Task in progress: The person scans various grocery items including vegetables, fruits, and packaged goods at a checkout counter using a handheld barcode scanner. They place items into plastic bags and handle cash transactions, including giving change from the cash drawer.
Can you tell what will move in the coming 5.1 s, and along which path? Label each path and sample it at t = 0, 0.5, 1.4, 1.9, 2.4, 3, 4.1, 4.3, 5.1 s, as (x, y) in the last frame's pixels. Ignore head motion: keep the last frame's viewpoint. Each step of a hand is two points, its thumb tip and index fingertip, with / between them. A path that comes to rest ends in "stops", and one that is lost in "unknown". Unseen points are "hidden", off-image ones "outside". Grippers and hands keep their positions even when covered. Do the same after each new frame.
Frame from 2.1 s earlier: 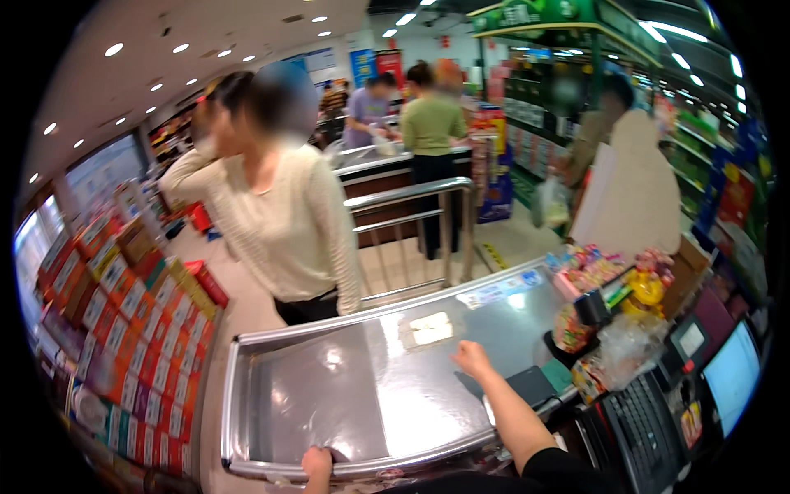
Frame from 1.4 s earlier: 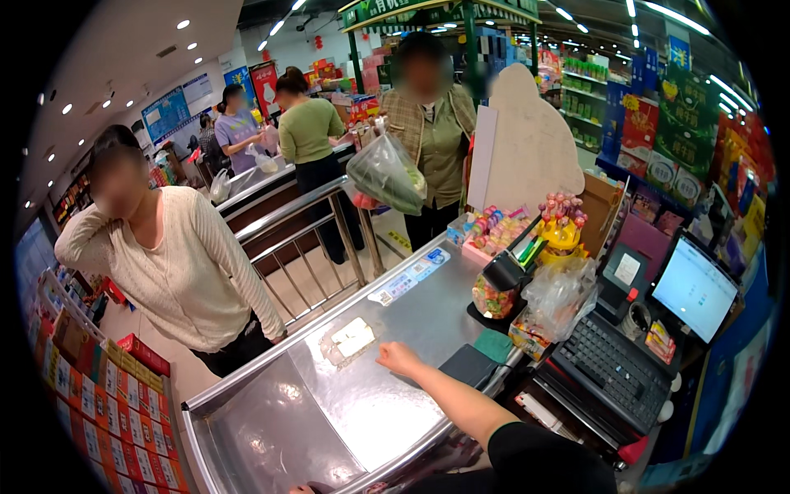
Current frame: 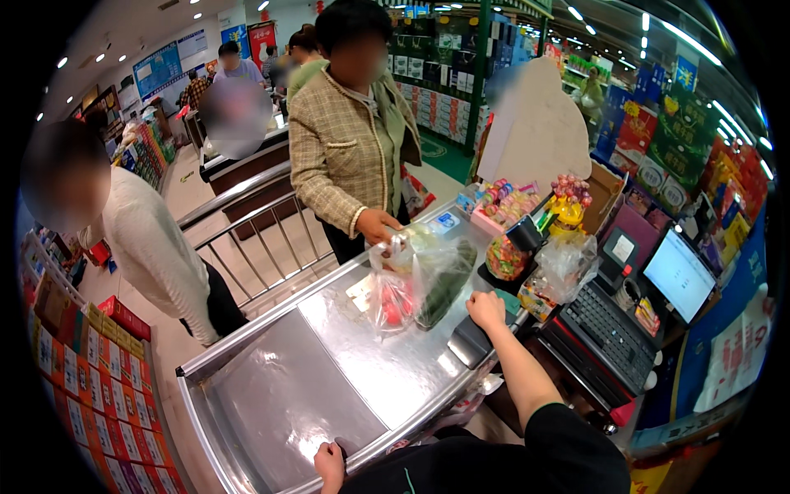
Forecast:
black barcode scanner: (470, 342) (470, 342) (468, 335) (484, 326) (483, 326) (486, 336) (460, 335) (459, 335) (396, 354)
red and white rice sack: (415, 194) (415, 194) (415, 194) (415, 194) (415, 194) (415, 194) (336, 324) (337, 323) (313, 370)
bag of cucumbers: (444, 287) (444, 287) (451, 276) (421, 294) (428, 338) (427, 341) (392, 316) stops
left hand: (333, 444)/(333, 451) (379, 359)/(375, 358) (410, 301)/(417, 292) (375, 333)/(380, 325) (449, 392)/(445, 390) (446, 395)/(443, 393) (325, 345)/(296, 331) (334, 337)/(304, 323) (307, 383)/(306, 376)
right hand: (471, 302)/(473, 302) (455, 323)/(456, 311) (476, 355)/(442, 328) (498, 326)/(500, 284) (490, 325)/(503, 285) (489, 335)/(503, 297) (462, 338)/(473, 295) (462, 338)/(473, 297) (405, 364)/(405, 316)

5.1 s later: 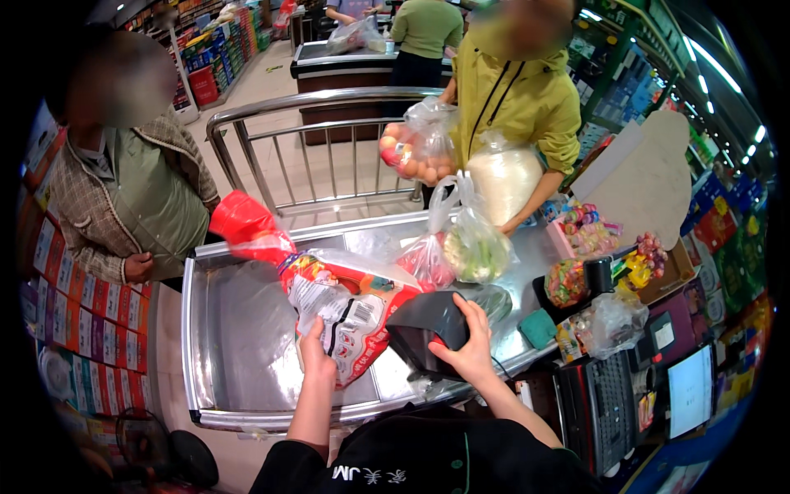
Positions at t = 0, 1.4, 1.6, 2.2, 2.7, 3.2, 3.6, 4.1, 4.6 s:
black barcode scanner: (427, 331) (383, 297) (385, 307) (512, 326) (529, 365) (532, 381) (528, 373) (519, 317) (466, 316)
red and white rice sack: (331, 306) (312, 324) (312, 322) (277, 305) (260, 298) stops
bag of cucumbers: (484, 309) (484, 309) (484, 309) (484, 309) (484, 309) (523, 317) (506, 321) (460, 347) (425, 352)
left hand: (320, 318)/(321, 310) (330, 335)/(338, 327) (331, 335)/(342, 328) (241, 311)/(253, 304) (430, 324)/(413, 293) (429, 346)/(434, 318) (434, 363)/(439, 357) (432, 395)/(432, 393) (375, 372)/(384, 368)
right hand: (433, 348)/(458, 299) (371, 330)/(375, 284) (365, 346)/(356, 309) (513, 338)/(551, 305) (531, 369)/(566, 348) (532, 387)/(568, 368) (528, 380)/(563, 359) (508, 344)/(536, 305) (465, 348)/(473, 307)

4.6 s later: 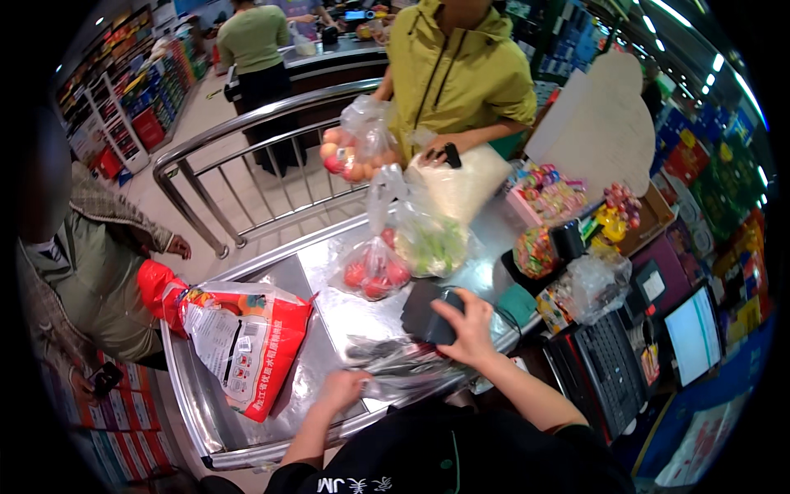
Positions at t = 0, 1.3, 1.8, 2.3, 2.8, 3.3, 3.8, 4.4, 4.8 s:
black barcode scanner: (432, 314) (460, 326) (387, 314) (487, 323) (520, 349) (522, 348) (518, 344) (482, 325) (482, 332)
bag of cucumbers: (395, 361) (297, 360) stops
bag of tomatoes: (375, 269) (372, 336) (370, 355) (322, 307) (341, 292) stops
bag of cauliflower: (432, 243) (432, 243) (432, 243) (432, 243) (432, 243) (431, 249) (396, 312) (416, 360) (413, 357)
left hand: (360, 385)/(368, 378) (347, 349)/(352, 343) (378, 385)/(373, 385) (284, 286)/(282, 288) (306, 315)/(299, 308) (416, 219)/(408, 215) (336, 308)/(341, 296) (415, 412)/(418, 406) (389, 303)/(391, 296)
right hand: (440, 345)/(436, 304) (463, 335)/(483, 295) (378, 342)/(367, 300) (488, 334)/(512, 297) (512, 367)/(539, 333) (514, 369)/(541, 336) (514, 364)/(540, 332) (485, 345)/(513, 304) (483, 352)/(514, 313)

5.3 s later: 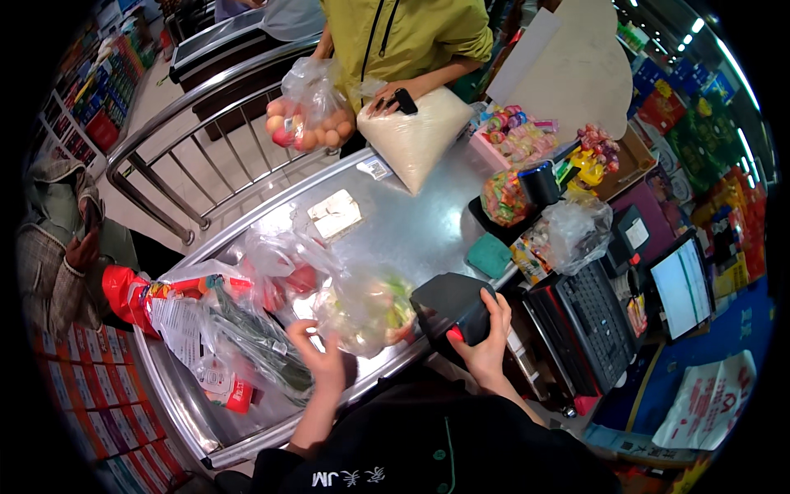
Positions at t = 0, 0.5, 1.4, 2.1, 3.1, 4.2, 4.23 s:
black barcode scanner: (452, 314) (429, 289) (474, 283) (465, 272) stops
bag of cauliflower: (373, 311) (357, 298) (363, 302) hidden (329, 335) (271, 300) (274, 297)
left hand: (333, 330)/(313, 324) (315, 323)/(315, 311) (292, 318)/(279, 302) (329, 257)/(321, 239) (308, 314)/(277, 296) (295, 315)/(279, 286) (302, 314)/(286, 286)
right hand: (450, 336)/(483, 294) (430, 307)/(459, 265) (469, 296)/(494, 260) (451, 290)/(427, 267) (533, 357)/(544, 350) (473, 363)/(476, 364) (474, 364)/(477, 365)

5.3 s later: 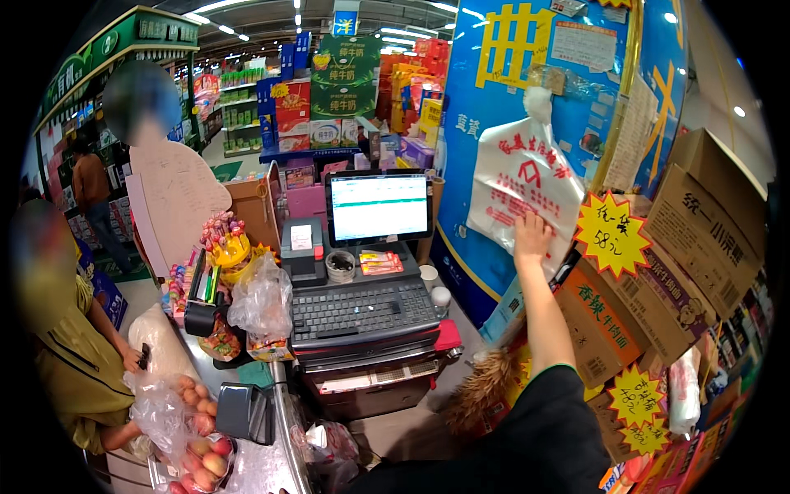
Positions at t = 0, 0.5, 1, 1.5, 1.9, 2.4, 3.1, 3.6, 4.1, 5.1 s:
plastic carrier bag with red print: (526, 188) (507, 212) (286, 418) outside outside outside outside outside (236, 488) outside
left hand: outside/(280, 488) outside/(281, 489) (283, 470)/(291, 457) outside outside unknown
right hand: (521, 226)/(521, 224) (510, 227)/(514, 227) (290, 430)/(291, 429) (261, 455)/(247, 442) (252, 469)/(248, 472) (250, 465)/(237, 454) (229, 481)/(235, 487) (252, 462)/(256, 461) outside (283, 464)/(258, 443)

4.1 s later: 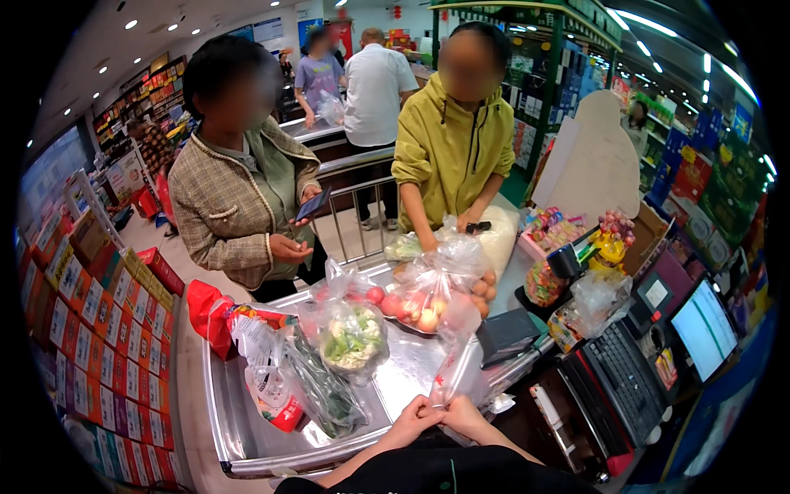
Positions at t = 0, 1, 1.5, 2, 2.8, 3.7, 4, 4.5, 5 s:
bag of cucumbers: (321, 387) (321, 387) (321, 387) (321, 387) (314, 382) (312, 389) (317, 388) (308, 382) (287, 381)
plastic carrier bag with red print: (452, 358) (424, 376) (422, 388) (423, 390) (401, 423) (352, 429) (356, 420) (341, 413) (280, 385)
left hand: (440, 413)/(433, 411) (355, 362)/(355, 371) (382, 385)/(377, 390) (404, 426)/(403, 424) (360, 445)/(363, 434) (301, 436)/(299, 428) (310, 426)/(310, 417) (289, 376)/(292, 371) (205, 387)/(190, 371)
right hand: (426, 413)/(427, 406) (480, 387)/(494, 360) (452, 392)/(456, 388) (429, 338)/(420, 334) (348, 409)/(361, 396) (355, 397)/(355, 395) (352, 371)/(353, 373) (324, 376)/(324, 378) (332, 313)/(322, 307)

